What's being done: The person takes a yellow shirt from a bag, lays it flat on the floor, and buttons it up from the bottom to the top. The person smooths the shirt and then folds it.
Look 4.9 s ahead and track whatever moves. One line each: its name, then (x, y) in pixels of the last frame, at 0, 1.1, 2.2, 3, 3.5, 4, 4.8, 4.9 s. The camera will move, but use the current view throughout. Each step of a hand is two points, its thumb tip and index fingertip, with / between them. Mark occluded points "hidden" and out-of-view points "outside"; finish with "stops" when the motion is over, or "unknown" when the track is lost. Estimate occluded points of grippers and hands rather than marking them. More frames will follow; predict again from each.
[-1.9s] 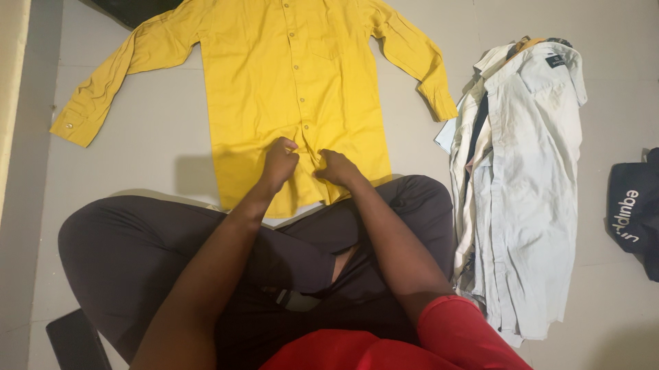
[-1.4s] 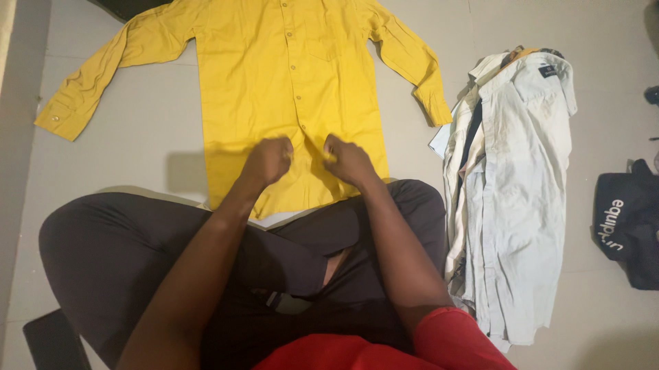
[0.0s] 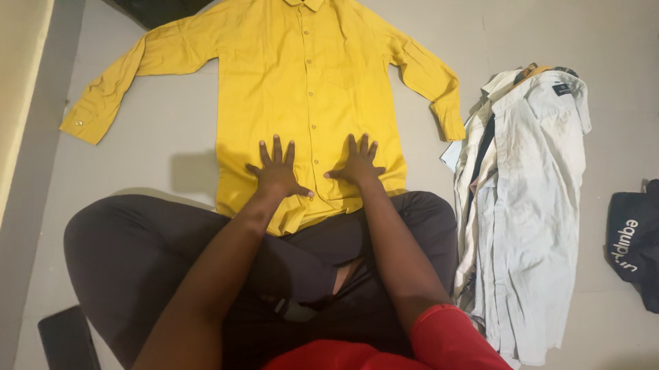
left hand: (311, 196)/(291, 139) (308, 170)/(308, 168) (314, 162)/(311, 159) (316, 161)/(318, 154) (315, 157)/(314, 157) stops
right hand: (325, 179)/(352, 135) (321, 166)/(330, 163) (309, 179)/(328, 161) (327, 156)/(329, 159) stops

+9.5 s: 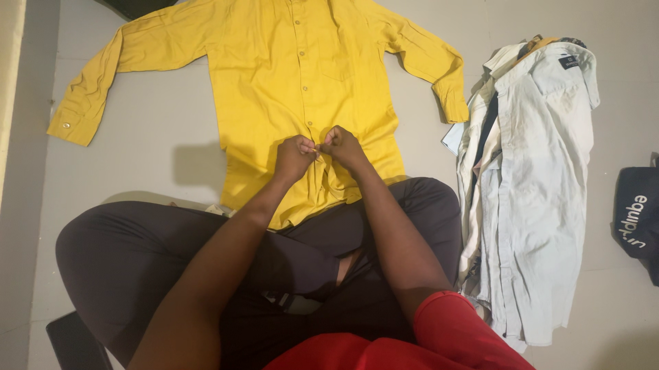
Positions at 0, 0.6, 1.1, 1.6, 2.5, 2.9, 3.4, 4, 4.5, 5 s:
left hand: (318, 153)/(312, 147) (317, 155)/(312, 148) (305, 149)/(309, 143) (303, 157)/(300, 137) (312, 166)/(288, 122) (314, 157)/(291, 120) (317, 170)/(291, 124) (317, 157)/(297, 121) stops
right hand: (320, 147)/(329, 144) (322, 149)/(330, 143) (329, 154)/(333, 143) (339, 169)/(328, 148) (333, 152)/(347, 114) (335, 135)/(345, 115) (332, 151)/(342, 116) (328, 130)/(343, 98) (329, 125)/(343, 85) (328, 130)/(339, 110)

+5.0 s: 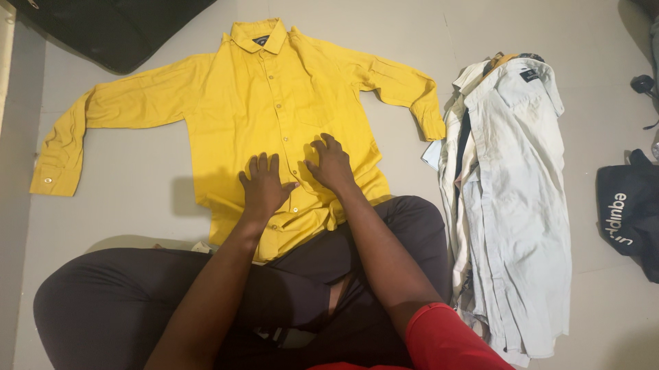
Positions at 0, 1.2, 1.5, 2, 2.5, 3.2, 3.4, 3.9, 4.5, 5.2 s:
left hand: (296, 186)/(273, 156) (300, 192)/(275, 156) (299, 193)/(274, 156) (299, 197)/(271, 157) (295, 191)/(264, 151) (291, 183)/(259, 147) (265, 138)/(238, 116) (208, 87)/(179, 77) (391, 72)/(378, 50) (283, 150)/(265, 122)
right hand: (306, 163)/(315, 142) (308, 170)/(316, 147) (308, 169)/(316, 145) (309, 177)/(318, 148) (311, 172)/(322, 142) (312, 168)/(327, 141) (309, 166)/(319, 139) (302, 168)/(313, 141) (299, 160)/(312, 140) (305, 157)/(317, 135)

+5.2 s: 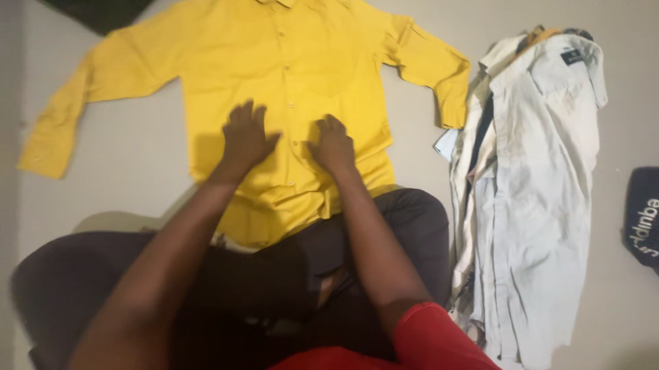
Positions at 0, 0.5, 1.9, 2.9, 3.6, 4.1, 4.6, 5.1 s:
left hand: (281, 135)/(263, 104) (278, 189)/(256, 154) (298, 157)/(295, 156) (297, 158)/(298, 159) (298, 155)/(298, 156) (297, 153)/(295, 152) stops
right hand: (305, 143)/(319, 119) (319, 158)/(334, 135) (311, 160)/(311, 157) (306, 155)/(311, 152) (305, 153)/(306, 155) stops

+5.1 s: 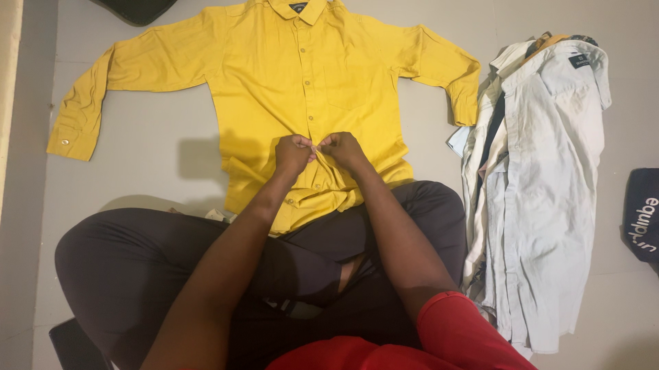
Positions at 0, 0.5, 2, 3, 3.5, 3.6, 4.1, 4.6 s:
left hand: (313, 146)/(311, 144) (313, 144)/(311, 143) (316, 144)/(312, 145) (312, 145)/(313, 138) (304, 140)/(305, 134) (298, 136)/(300, 128) (305, 141)/(295, 142) (308, 170)/(277, 125)
right hand: (321, 149)/(324, 151) (321, 152)/(324, 149) (321, 152)/(325, 151) (326, 142)/(331, 141) (327, 159)/(337, 137) (334, 158)/(341, 138) (332, 159)/(345, 151) (332, 163)/(347, 125)

